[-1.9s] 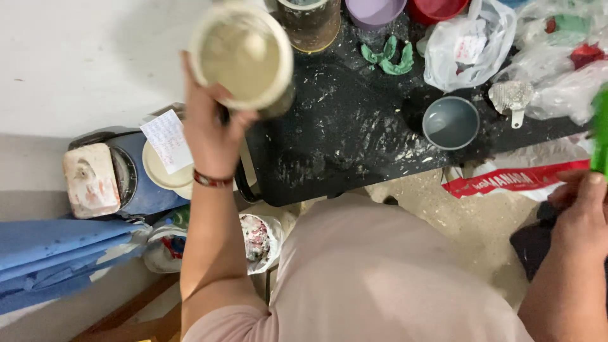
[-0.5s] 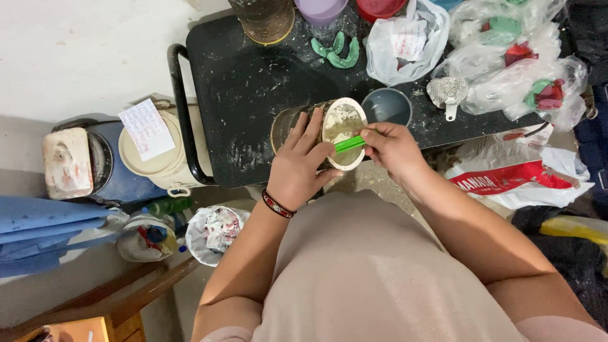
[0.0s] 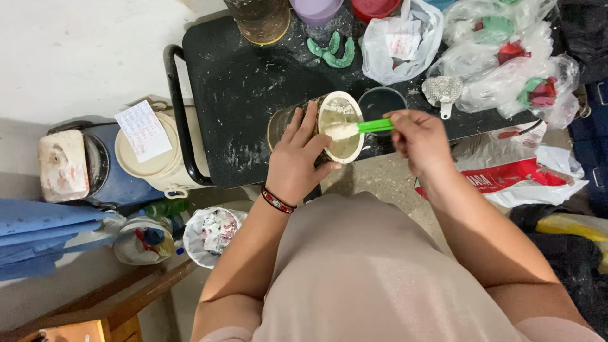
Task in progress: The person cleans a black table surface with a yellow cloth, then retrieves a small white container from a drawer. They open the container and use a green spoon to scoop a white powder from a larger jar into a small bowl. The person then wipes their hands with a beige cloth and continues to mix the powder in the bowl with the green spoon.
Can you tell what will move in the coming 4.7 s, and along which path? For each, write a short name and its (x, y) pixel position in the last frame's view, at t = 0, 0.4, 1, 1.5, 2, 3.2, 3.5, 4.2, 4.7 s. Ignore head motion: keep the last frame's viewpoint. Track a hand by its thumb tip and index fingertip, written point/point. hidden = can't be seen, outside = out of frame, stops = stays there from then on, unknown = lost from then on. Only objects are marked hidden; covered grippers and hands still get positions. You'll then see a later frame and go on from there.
green-handled spatula: (362, 127) (415, 107) (397, 110) (342, 145) (352, 138) (331, 124) (339, 148) (359, 134) (421, 104)
left hand: (339, 163)/(329, 145) (331, 154)/(318, 136) (334, 162)/(321, 144) (344, 172)/(334, 153) (341, 168)/(331, 151) (342, 169)/(331, 150) (347, 174)/(336, 156) (345, 169)/(336, 150) (328, 153)/(312, 136)
right hand: (397, 116)/(390, 115) (447, 104)/(440, 102) (417, 119)/(412, 111) (351, 138)/(347, 132) (373, 125)/(369, 124) (346, 133)/(341, 129) (348, 148)/(343, 141) (382, 126)/(377, 121) (445, 99)/(441, 97)

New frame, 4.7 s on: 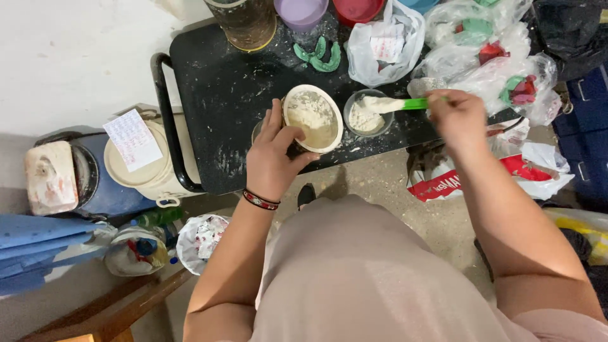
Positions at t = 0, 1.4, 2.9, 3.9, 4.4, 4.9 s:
tall white-rimmed powder jar: (300, 124) (306, 137) (301, 130) (239, 110) (156, 12) (161, 23)
green-handled spatula: (406, 105) (331, 149) (386, 120) (382, 117) (353, 124) (353, 124)
left hand: (316, 156)/(300, 139) (335, 172)/(324, 155) (317, 163)/(302, 147) (244, 141)/(219, 130) (162, 31)/(143, 30) (233, 93)/(204, 64)
right hand: (428, 99)/(424, 97) (337, 144)/(332, 141) (399, 119)/(391, 115) (383, 107)/(384, 120) (387, 100)/(382, 99) outside

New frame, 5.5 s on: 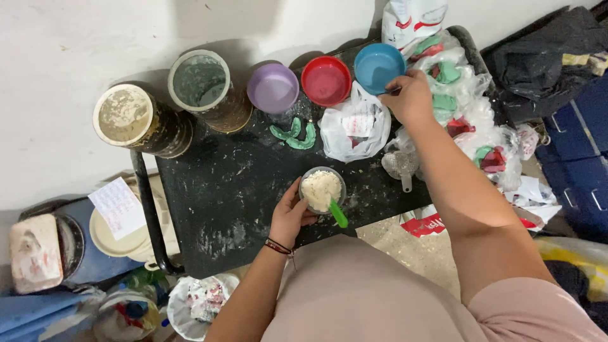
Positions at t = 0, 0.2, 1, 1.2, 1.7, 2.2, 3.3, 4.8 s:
red bowl: (326, 81) (326, 81) (326, 81) (328, 80) (327, 81) (354, 70) (370, 196) (372, 192)
left hand: (305, 200)/(299, 180) (304, 200)/(301, 180) (299, 210)/(291, 187) (294, 214)/(288, 189) (292, 228)/(287, 202) (303, 213)/(301, 193) (301, 218)/(299, 194) (298, 221)/(293, 195)
right hand: (384, 96)/(388, 88) (379, 96)/(386, 85) (353, 101)/(354, 97) (343, 101)/(346, 86) (329, 108)/(336, 100) (360, 110)/(371, 103) (378, 223)/(391, 219) (384, 217)/(393, 213)

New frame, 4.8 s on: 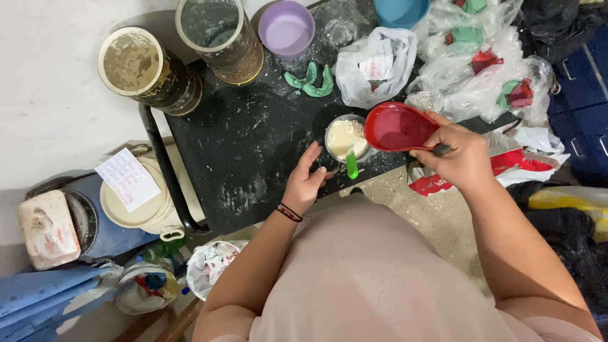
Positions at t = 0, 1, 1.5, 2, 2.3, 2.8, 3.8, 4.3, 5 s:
red bowl: (401, 127) (350, 7) (335, 27) stops
left hand: (321, 168)/(314, 143) (278, 190)/(271, 170) (320, 295)/(311, 284) outside outside outside outside outside outside
right hand: (414, 153)/(424, 147) (349, 41)/(356, 24) (321, 220)/(296, 209) outside outside outside outside outside outside

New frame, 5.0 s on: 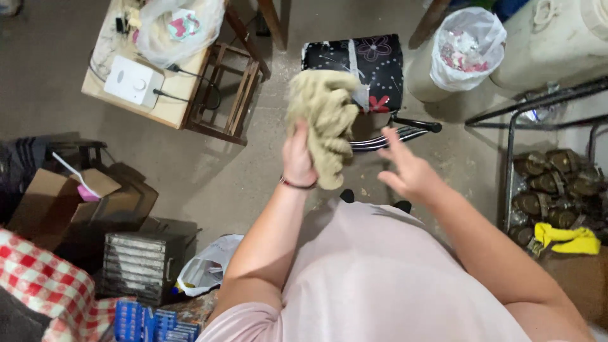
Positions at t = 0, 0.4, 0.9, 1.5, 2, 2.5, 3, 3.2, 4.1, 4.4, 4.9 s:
beige cloth: (323, 119) (309, 144) hidden hidden hidden hidden hidden hidden hidden hidden hidden
left hand: (299, 117)/(301, 107) (314, 178)/(316, 165) (476, 168)/(474, 152) outside outside outside outside outside outside outside outside
right hand: (381, 178)/(389, 131) (479, 201)/(506, 170) outside outside outside outside outside outside outside outside outside

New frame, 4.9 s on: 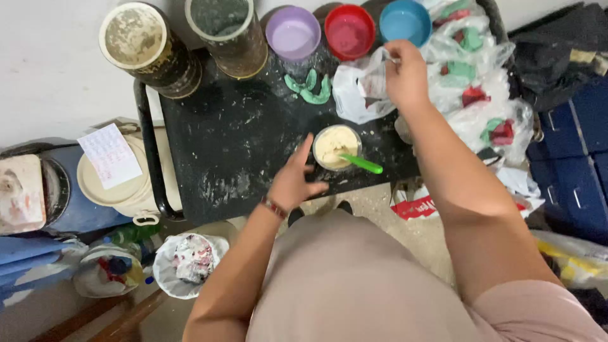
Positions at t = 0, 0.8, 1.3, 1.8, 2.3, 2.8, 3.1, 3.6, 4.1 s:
red bowl: (350, 31) (364, 30) (396, 125) (390, 141) (387, 139) (394, 124) (377, 44) (349, 38) (347, 45)
left hand: (327, 188)/(311, 135) (316, 213)/(309, 181) (324, 166)/(314, 139) (322, 170)/(312, 142) (323, 182)/(312, 152) (321, 185)/(309, 155) (313, 186)/(303, 158) (300, 191)/(292, 166) (346, 178)/(333, 124)
right hand: (392, 65)/(385, 49) (373, 60)/(377, 59) (404, 151)/(419, 144) (398, 162)/(410, 158) (400, 160)/(412, 156) (409, 144)/(422, 141) (382, 74)/(390, 77) (347, 63)/(355, 61) (354, 176)/(348, 161)

